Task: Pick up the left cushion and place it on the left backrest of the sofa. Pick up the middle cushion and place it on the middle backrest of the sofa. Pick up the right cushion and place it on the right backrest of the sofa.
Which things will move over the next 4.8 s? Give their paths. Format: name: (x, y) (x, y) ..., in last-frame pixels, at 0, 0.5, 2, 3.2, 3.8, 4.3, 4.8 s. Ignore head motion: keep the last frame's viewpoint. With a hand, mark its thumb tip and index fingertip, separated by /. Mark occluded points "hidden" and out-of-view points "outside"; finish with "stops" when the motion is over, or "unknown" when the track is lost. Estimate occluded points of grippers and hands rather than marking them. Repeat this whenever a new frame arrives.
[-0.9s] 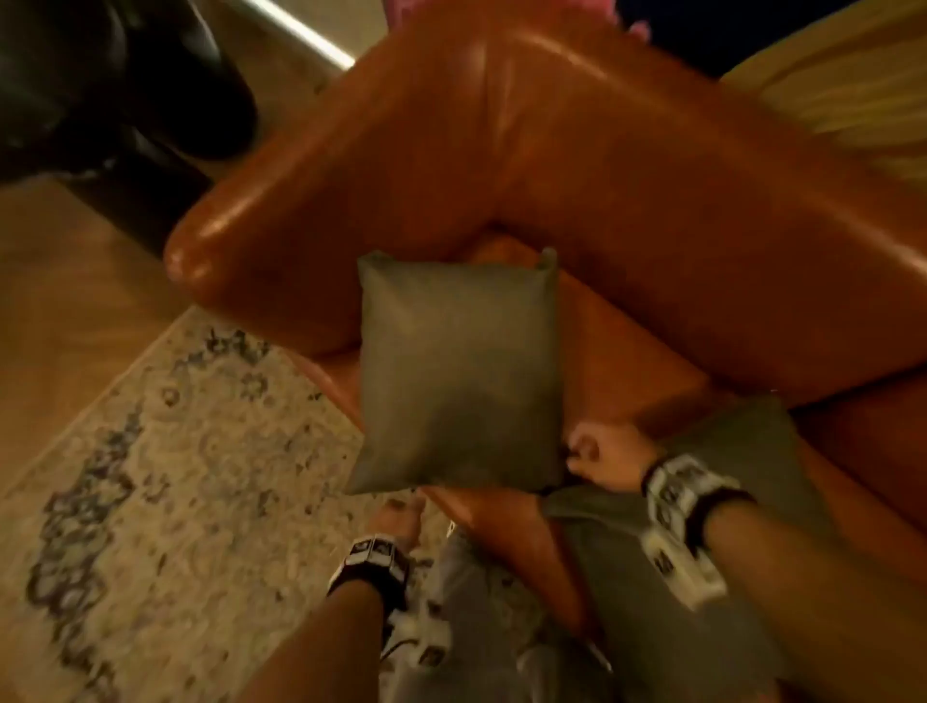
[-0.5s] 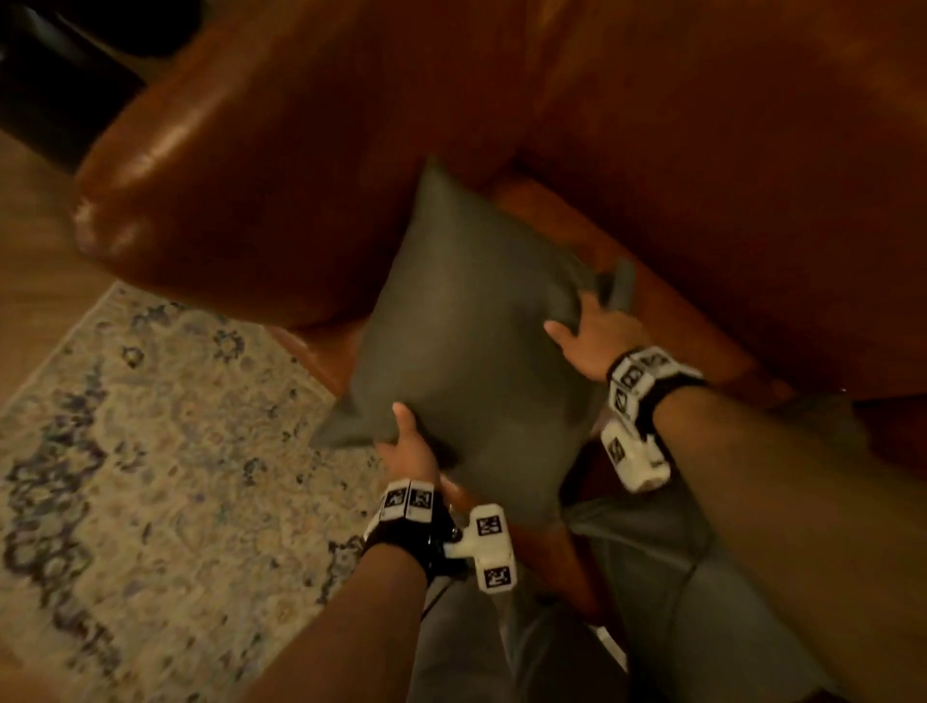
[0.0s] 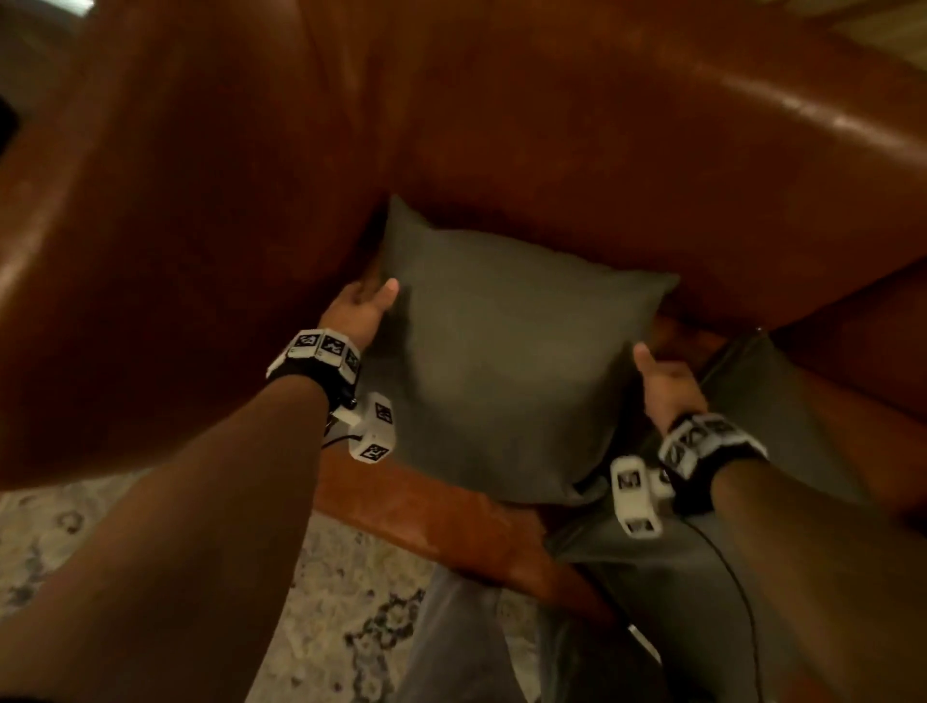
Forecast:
gray-green square cushion: (510, 355) (573, 231) (702, 414) stops
gray-green square cushion: (724, 536) (724, 536) (760, 491) (870, 403) (824, 365) (805, 352) (805, 352)
left hand: (395, 279)/(367, 284) (425, 195)/(400, 189) (753, 460)/(709, 422) (871, 370)/(788, 326) (821, 352)/(760, 312) (739, 474)/(749, 483) outside
right hand: (625, 334)/(636, 371) (713, 284)/(750, 276) (915, 666)/(892, 667) outside outside outside outside

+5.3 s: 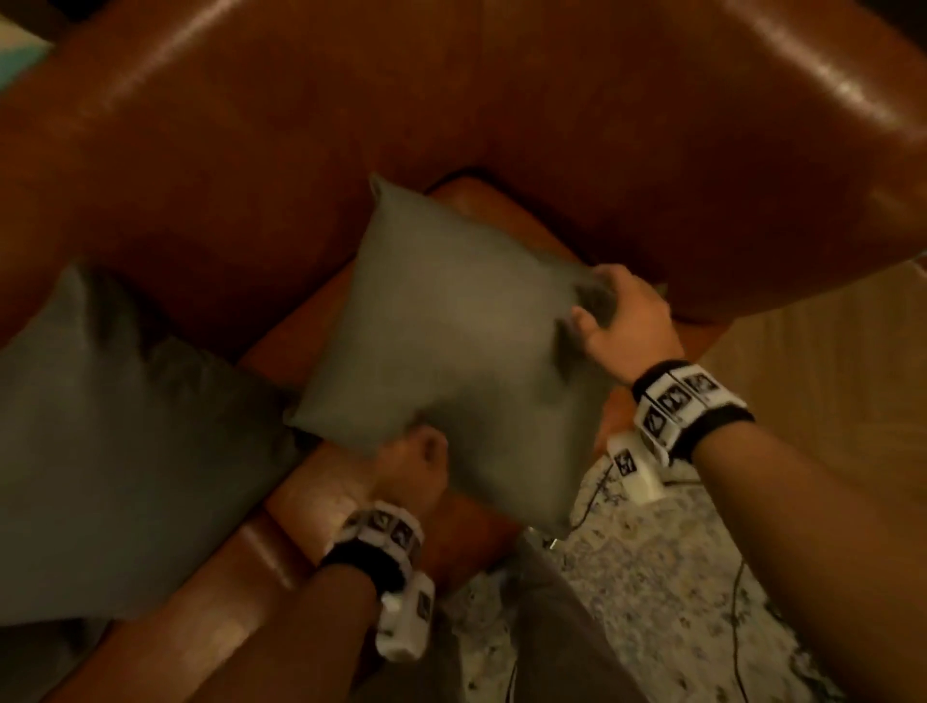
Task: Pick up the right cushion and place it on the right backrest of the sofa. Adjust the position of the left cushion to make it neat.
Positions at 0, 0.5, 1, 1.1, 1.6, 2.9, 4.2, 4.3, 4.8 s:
gray-green square cushion: (41, 652) (41, 652) (41, 652) (41, 652) (41, 652) outside outside stops
gray-green square cushion: (109, 449) (109, 449) (109, 449) (109, 449) (109, 449) (109, 449) (109, 449) (118, 450) (53, 476)
gray-green square cushion: (463, 345) (458, 367) (407, 345) (370, 284) (300, 203) hidden (322, 223) stops
left hand: (450, 442)/(448, 457) (360, 391)/(343, 383) (297, 327)/(292, 340) (262, 319)/(247, 318) (174, 298)/(159, 300) outside outside outside outside
right hand: (572, 313)/(594, 277) (561, 345)/(591, 334) (487, 230)/(520, 212) (470, 187)/(504, 156) (415, 186)/(445, 138) outside (85, 427)/(159, 398) (71, 399)/(136, 351) outside/(80, 375)

